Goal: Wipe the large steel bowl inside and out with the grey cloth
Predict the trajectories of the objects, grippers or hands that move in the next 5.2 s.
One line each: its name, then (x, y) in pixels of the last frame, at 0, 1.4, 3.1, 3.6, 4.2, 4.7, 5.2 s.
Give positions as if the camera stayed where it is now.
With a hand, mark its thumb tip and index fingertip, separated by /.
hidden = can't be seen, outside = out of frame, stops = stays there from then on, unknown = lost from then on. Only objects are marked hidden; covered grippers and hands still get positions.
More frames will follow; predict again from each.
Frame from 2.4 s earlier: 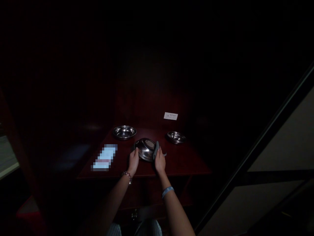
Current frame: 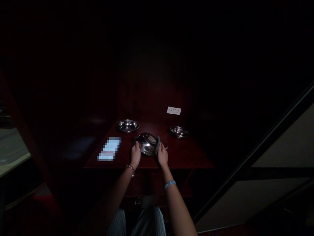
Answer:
grey cloth: (158, 145) (159, 144) (146, 147) (153, 139) (158, 143) (150, 147) (150, 148)
right hand: (160, 144)/(158, 141) (160, 144)/(158, 141) (142, 140)/(141, 136) (149, 134)/(147, 134) (160, 142)/(158, 137) (147, 152)/(146, 142) (146, 159)/(145, 146)

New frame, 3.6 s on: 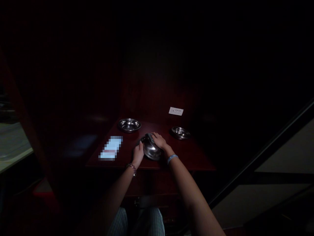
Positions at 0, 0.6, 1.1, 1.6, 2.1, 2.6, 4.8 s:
large steel bowl: (151, 147) (150, 147) (149, 145) (150, 146) (149, 145) (159, 135) (157, 138)
grey cloth: (154, 140) (159, 143) (152, 147) (152, 148) (153, 145) (166, 146) (159, 149)
left hand: (143, 140)/(145, 146) (140, 139)/(143, 146) (142, 138)/(143, 148) (143, 137)/(144, 147) (143, 136)/(142, 148) (145, 138)/(145, 147) (153, 145)/(151, 140)
right hand: (151, 135)/(148, 134) (162, 142)/(159, 137) (149, 152)/(147, 142) (147, 159)/(146, 146) (157, 153)/(152, 139) (166, 141)/(169, 136) (157, 145)/(158, 144)

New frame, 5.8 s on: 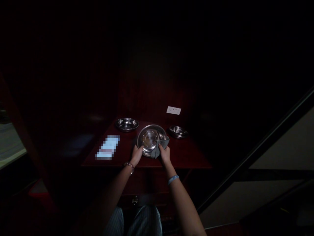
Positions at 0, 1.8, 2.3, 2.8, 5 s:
left hand: (145, 143)/(143, 141) (142, 140)/(143, 139) (151, 147)/(151, 141) (141, 141)/(142, 140) (149, 145)/(144, 136)

